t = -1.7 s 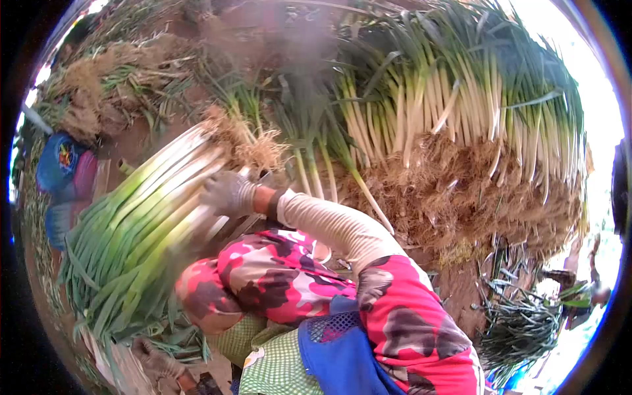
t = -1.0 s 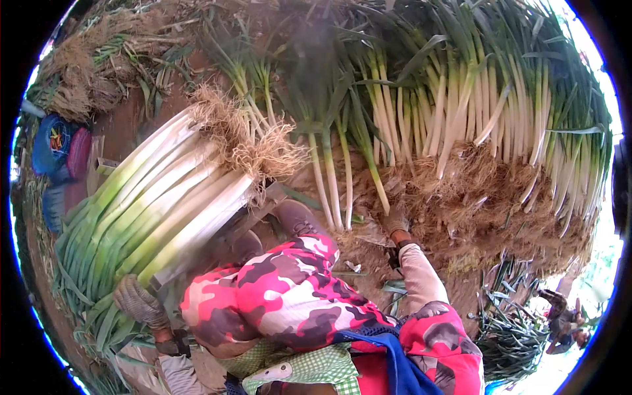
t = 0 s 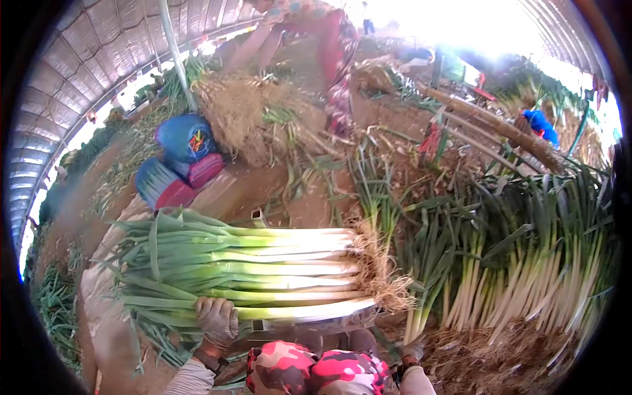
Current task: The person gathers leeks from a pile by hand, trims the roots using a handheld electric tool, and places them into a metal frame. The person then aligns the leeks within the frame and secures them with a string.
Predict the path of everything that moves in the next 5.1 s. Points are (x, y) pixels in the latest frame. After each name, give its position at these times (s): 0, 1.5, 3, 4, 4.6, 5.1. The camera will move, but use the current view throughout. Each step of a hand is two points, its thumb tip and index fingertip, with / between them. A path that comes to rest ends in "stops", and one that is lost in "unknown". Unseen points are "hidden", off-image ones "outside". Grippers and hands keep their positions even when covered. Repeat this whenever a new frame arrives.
bunch of leeks: (425, 291) (233, 283) (239, 280) hidden hidden hidden
left hand: (237, 310)/(230, 308) (230, 315)/(229, 308) (230, 289)/(223, 275) (156, 315)/(148, 291) (113, 278)/(112, 259) (115, 303)/(115, 283)
right hand: (395, 346)/(428, 335) (328, 301)/(309, 269) (311, 270)/(312, 249) (328, 273)/(329, 260) stops

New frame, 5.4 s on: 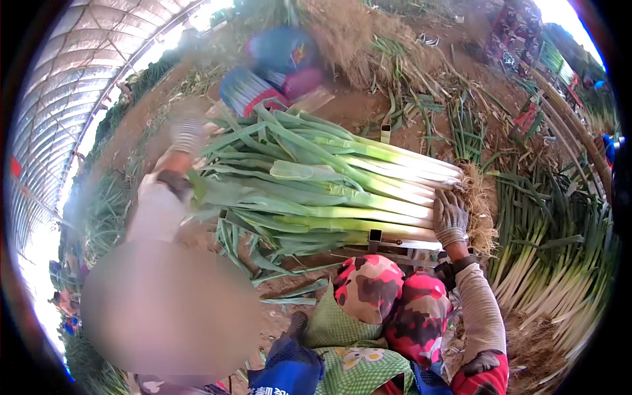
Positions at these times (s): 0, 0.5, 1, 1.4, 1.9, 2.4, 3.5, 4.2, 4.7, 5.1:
pair of leeks: hidden hidden hidden (540, 253) (540, 253) (531, 245) (529, 226) (368, 170) hidden hidden
thin leek: hidden hidden hidden hidden hidden hidden hidden hidden (546, 244) (534, 252)
left hand: (223, 115)/(219, 105) (243, 139)/(245, 138) (270, 145)/(271, 121) (368, 200)/(372, 173) (364, 200)/(364, 178) (366, 200)/(363, 178) (373, 203)/(370, 182) (375, 206)/(374, 189) (348, 182)/(350, 164) (348, 182)/(349, 163)
right hand: (438, 201)/(439, 191) (439, 202)/(440, 191) (441, 205)/(442, 194) (464, 205)/(468, 189) (488, 235)/(494, 223) (500, 280)/(518, 282) (526, 238)/(519, 232) (424, 200)/(419, 173) (457, 205)/(464, 185) (505, 279)/(514, 279)

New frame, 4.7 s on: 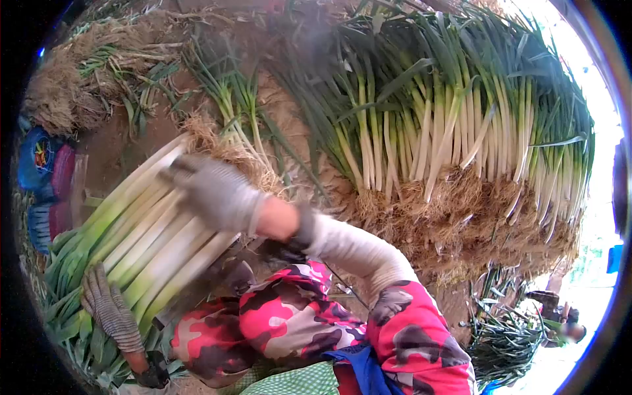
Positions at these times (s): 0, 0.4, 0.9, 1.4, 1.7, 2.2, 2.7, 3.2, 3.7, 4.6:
thin leek: (373, 120) (373, 115) (273, 81) (242, 121) (242, 121) (242, 121) (242, 121) hidden hidden hidden
rootless leek: hidden hidden (388, 125) (388, 125) (392, 130) (370, 132) (377, 140) (361, 146) (359, 209) hidden
right hand: (186, 206)/(170, 177) (363, 163)/(373, 154) (278, 142)/(282, 123) (331, 152)/(337, 141) (381, 165)/(390, 157) (339, 203)/(341, 196) (327, 204)/(322, 171) (358, 167)/(362, 159) (405, 185)/(407, 165) unknown

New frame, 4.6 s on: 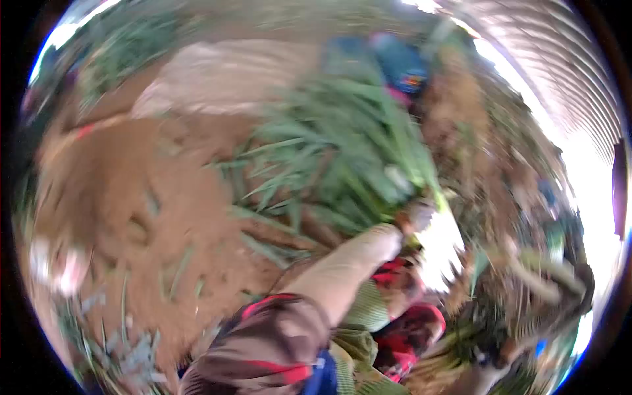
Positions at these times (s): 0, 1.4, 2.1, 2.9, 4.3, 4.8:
bunch of leeks: hidden (452, 338) (453, 323) (497, 191) (448, 211) (453, 213)
left hand: (433, 213)/(437, 199) (425, 207)/(431, 196) (432, 212)/(440, 204) (438, 216)/(444, 207) (438, 196)/(445, 181) (436, 198)/(443, 180)
right hand: (520, 259)/(527, 254) (425, 344)/(437, 352) (431, 338)/(429, 333) (484, 236)/(500, 218) (460, 251)/(464, 248) (467, 255)/(467, 253)

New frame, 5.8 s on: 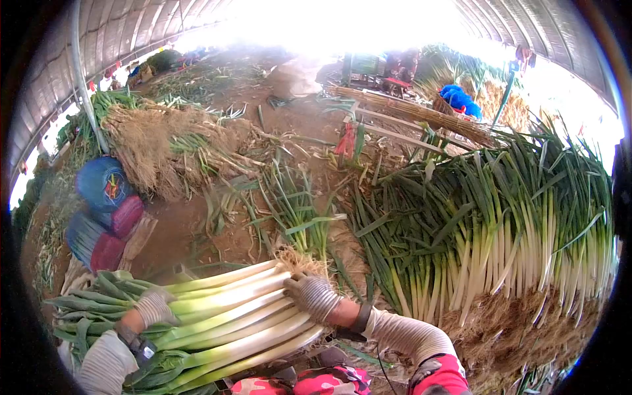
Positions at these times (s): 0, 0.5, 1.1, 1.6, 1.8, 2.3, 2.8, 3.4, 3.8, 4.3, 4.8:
left hand: (181, 325)/(176, 303) (171, 306)/(172, 295) (119, 271)/(124, 255) (52, 235)/(50, 236) (52, 233)/(44, 229) (100, 287)/(97, 282) (81, 291)/(83, 279) (121, 280)/(114, 273) (72, 252)/(71, 252) unknown
right hand: (290, 298)/(287, 288) (251, 283)/(247, 273) (249, 282)/(245, 270) (250, 283)/(244, 270) (249, 284)/(244, 271) (250, 282)/(245, 270) (250, 282)/(245, 270) (249, 282)/(244, 270) (250, 281)/(246, 268) (253, 280)/(246, 268) (253, 295)/(248, 277)

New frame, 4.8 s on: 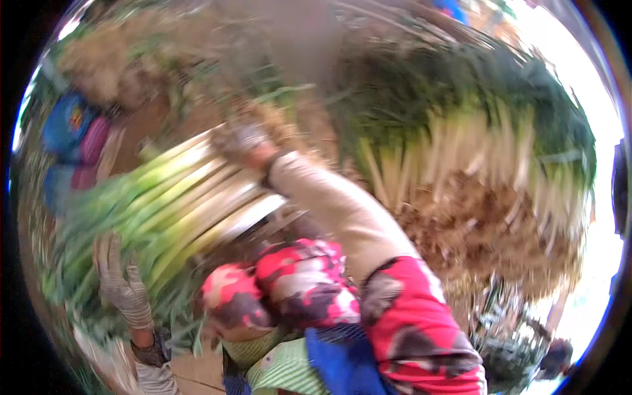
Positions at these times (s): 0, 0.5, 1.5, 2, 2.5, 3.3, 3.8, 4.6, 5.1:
single leek: hidden (370, 151) (332, 69) (118, 137) hidden hidden hidden hidden hidden
pair of leeks: hidden hidden hidden hidden hidden (373, 161) (392, 158) (342, 103) (124, 163)
left hand: (131, 255)/(114, 234) (152, 223)/(138, 201) (148, 183)/(130, 161) (152, 193)/(137, 176) (114, 187)/(114, 170) (149, 224)/(133, 199) (154, 223)/(135, 198) (158, 209)/(136, 188) (151, 204)/(131, 187)
right hand: (218, 155)/(212, 140) (358, 170)/(365, 164) (348, 122)/(342, 107) (212, 118)/(188, 103) (226, 128)/(218, 120) (369, 190)/(376, 187) (388, 183)/(395, 184) (360, 104)/(335, 94) (200, 139)/(177, 123)

